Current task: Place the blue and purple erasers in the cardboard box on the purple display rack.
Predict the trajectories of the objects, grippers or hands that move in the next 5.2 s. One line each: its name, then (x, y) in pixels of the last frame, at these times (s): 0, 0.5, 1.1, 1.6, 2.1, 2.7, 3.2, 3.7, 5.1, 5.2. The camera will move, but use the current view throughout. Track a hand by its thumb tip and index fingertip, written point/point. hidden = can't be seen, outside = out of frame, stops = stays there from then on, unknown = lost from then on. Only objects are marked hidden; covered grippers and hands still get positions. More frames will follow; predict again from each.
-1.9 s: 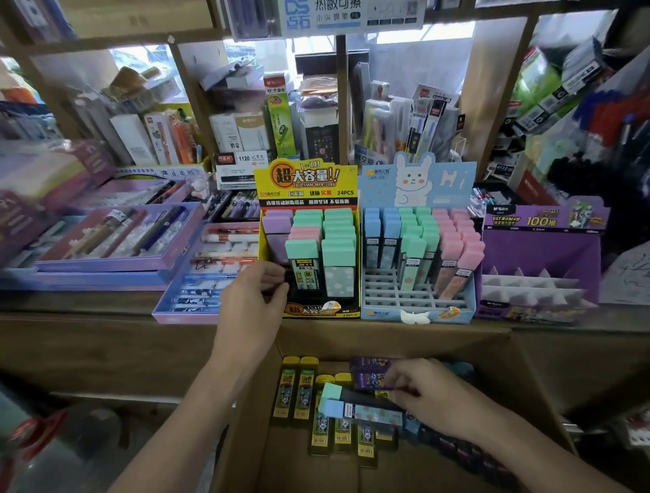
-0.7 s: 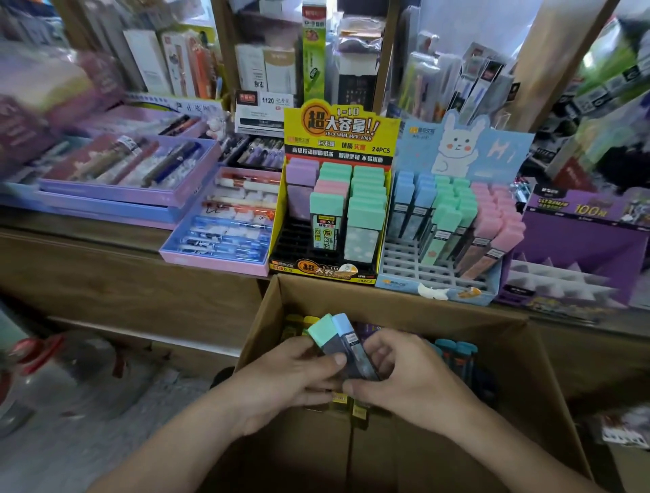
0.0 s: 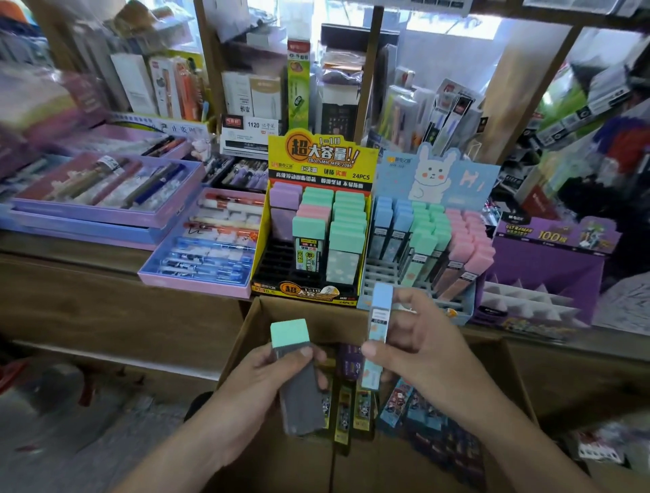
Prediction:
wide mint-capped case: (297, 376) (270, 356) (273, 361) (274, 361) (276, 359) (305, 320) (327, 257) (334, 255) (342, 264) (341, 264)
slim light-blue case: (377, 335) (406, 251) (389, 234) (395, 239) stops
left hand: (309, 347)/(323, 357) (290, 330)/(306, 339) (287, 332)/(306, 350) (283, 326)/(307, 350) (271, 330)/(313, 347) (299, 320)/(307, 306) (322, 259)/(328, 242) (329, 258)/(327, 247) (335, 270)/(331, 266) (336, 269)/(330, 265)
right hand: (363, 348)/(375, 305) (410, 234)/(415, 222) (397, 217)/(400, 213) (407, 222)/(402, 213) (404, 221)/(402, 217) (395, 375)/(388, 368) (407, 400)/(405, 400) (411, 401)/(410, 400) (412, 400)/(408, 395) (412, 399)/(409, 394)

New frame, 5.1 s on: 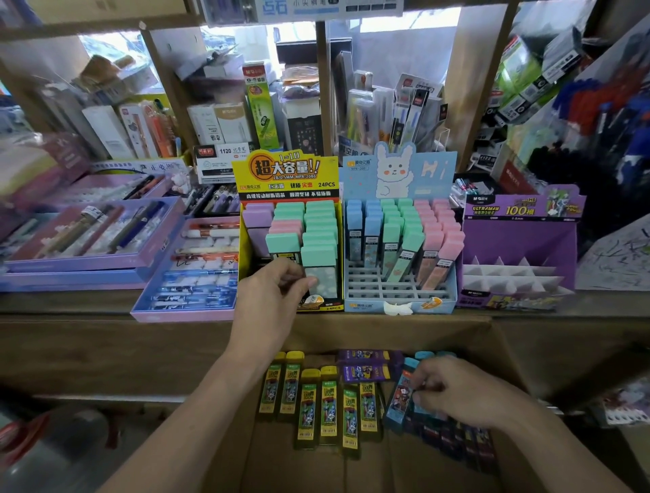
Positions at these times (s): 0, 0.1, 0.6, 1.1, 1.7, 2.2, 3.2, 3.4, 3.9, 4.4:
teal cartoon case: (438, 385) (438, 385) (438, 385) (435, 387) (433, 385) (428, 390) (421, 398) (411, 409) (413, 436) (412, 400)
teal cartoon case: (447, 376) (447, 376) (447, 376) hidden hidden hidden hidden hidden hidden (401, 407)
teal cartoon case: (420, 384) (420, 384) (420, 384) (420, 383) (421, 387) (417, 398) (408, 425) (401, 426) (401, 436) (392, 390)
teal cartoon case: (401, 393) (401, 393) (401, 393) (408, 391) (413, 396) (413, 389) (394, 406) (391, 421) (393, 433) (387, 395)
left hand: (313, 279)/(309, 276) (314, 278)/(308, 275) (383, 374)/(384, 354) (405, 395)/(412, 383) (417, 399)/(413, 389) (431, 409)/(410, 385) (390, 400)/(405, 395) (399, 414)/(397, 399) (389, 432)/(405, 413) (395, 402)/(381, 372)
right hand: (412, 393)/(408, 389) (412, 392)/(409, 388) (459, 368)/(443, 363) (429, 385)/(422, 360) (428, 393)/(425, 363) (414, 378)/(414, 371) (412, 401)/(410, 391) (401, 416)/(400, 400) (400, 421)/(404, 400) (400, 397)/(391, 382)

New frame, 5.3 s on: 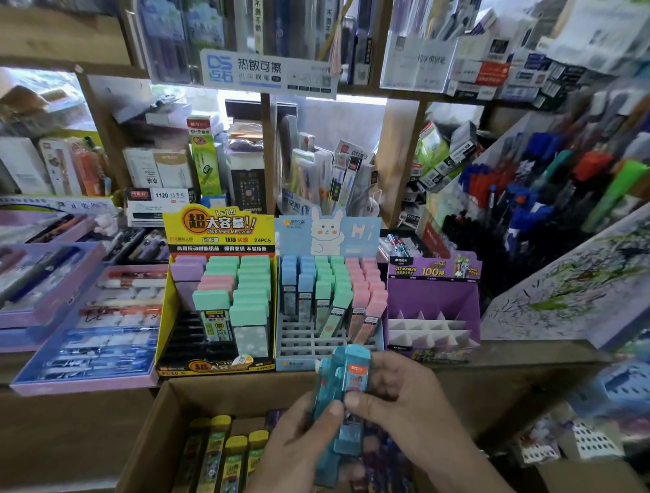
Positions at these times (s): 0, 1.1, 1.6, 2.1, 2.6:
teal cartoon case: (352, 398) (401, 304) (396, 301) stops
teal cartoon case: (332, 427) (312, 417) (315, 415) (319, 409) (323, 411)
teal cartoon case: (329, 396) (307, 388) stops
teal cartoon case: (321, 407) (293, 396) stops
left hand: (347, 402)/(347, 381) (319, 398)/(320, 384) (319, 393)/(324, 389) (327, 406)/(333, 396) (330, 402)/(338, 398)
right hand: (344, 399)/(346, 370) (406, 304)/(404, 298) (403, 302)/(411, 323) (412, 306)/(416, 307) (331, 390)/(325, 389)

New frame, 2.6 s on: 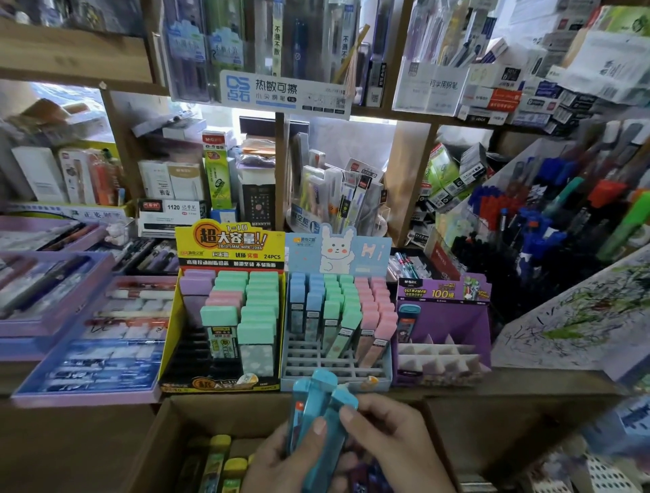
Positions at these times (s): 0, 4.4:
teal cartoon case: (330, 439) (406, 321)

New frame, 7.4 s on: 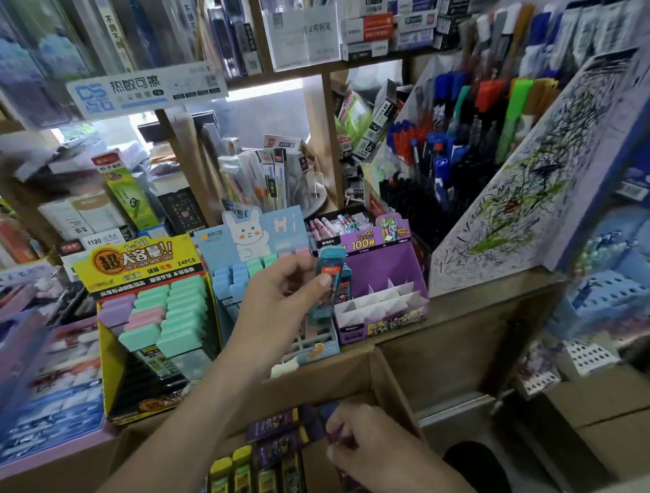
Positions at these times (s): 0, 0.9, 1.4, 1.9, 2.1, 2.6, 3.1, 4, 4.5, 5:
teal cartoon case: (325, 287) (340, 285) (345, 294) stops
dark blue cartoon case: hidden hidden hidden hidden hidden hidden hidden (348, 462) (342, 464) (319, 453)
dark blue cartoon case: hidden hidden hidden hidden hidden hidden hidden (348, 458) (344, 461) (319, 447)
bunch of dark blue cartoon cases: (320, 434) (320, 434) (320, 434) (320, 434) (320, 434) (320, 434) (320, 434) (304, 475) (307, 476) (282, 455)
left hand: (326, 276)/(330, 275) (343, 268)/(335, 276) (339, 271)/(335, 275) (336, 269)/(325, 270) (340, 274)/(327, 274) (258, 379)/(252, 381) (270, 443)/(272, 405) (317, 459)/(329, 446) (338, 463)/(325, 434) (319, 425)/(307, 423)
right hand: (321, 443)/(325, 434) (323, 438)/(324, 425) (324, 441)/(321, 428) (324, 446)/(323, 433) (324, 445)/(323, 432) (328, 429)/(324, 421) (356, 434)/(347, 437) (360, 464)/(345, 443) (358, 462)/(341, 444) (322, 447)/(333, 427)

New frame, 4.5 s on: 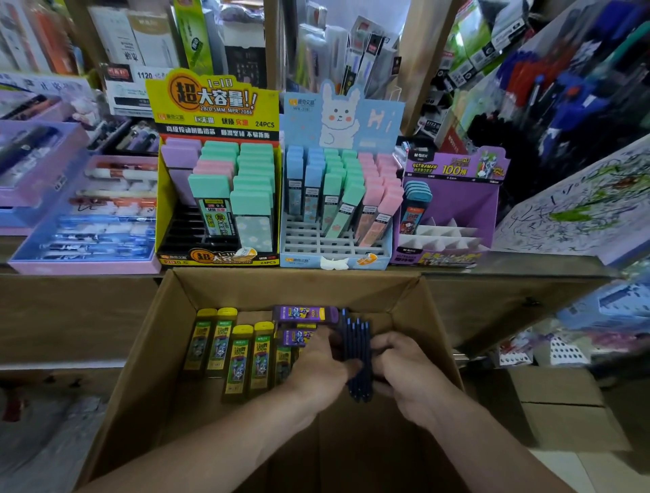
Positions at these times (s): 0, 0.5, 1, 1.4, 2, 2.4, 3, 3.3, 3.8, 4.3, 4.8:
dark blue cartoon case: (368, 360) (357, 344) (385, 309) (462, 230) (453, 192) (441, 196) (439, 200) (441, 190) stops
dark blue cartoon case: (363, 359) (350, 341) (369, 308) (348, 306) (348, 309) (348, 310) (352, 313) (353, 308) (364, 302) (469, 204) (452, 202)
bunch of dark blue cartoon cases: (352, 356) (340, 336) (351, 304) (328, 296) (328, 297) (328, 297) (333, 303) stops
left hand: (359, 359)/(351, 334) (358, 323)/(344, 318) (384, 312)/(359, 289) (362, 307)/(354, 286) (365, 316)/(356, 289) (366, 314)/(356, 290) (362, 312)/(363, 294) (359, 308)/(360, 293) (360, 302)/(359, 282) (350, 301)/(348, 280) (355, 308)/(352, 288)
right hand: (374, 364)/(362, 346) (353, 342)/(362, 330) (385, 300)/(381, 287) (476, 227)/(469, 221) (470, 187)/(465, 177) (451, 195)/(451, 186) (446, 203)/(450, 209) (421, 229)/(421, 240) (371, 272)/(376, 279) (488, 201)/(489, 190) (465, 197)/(466, 188)

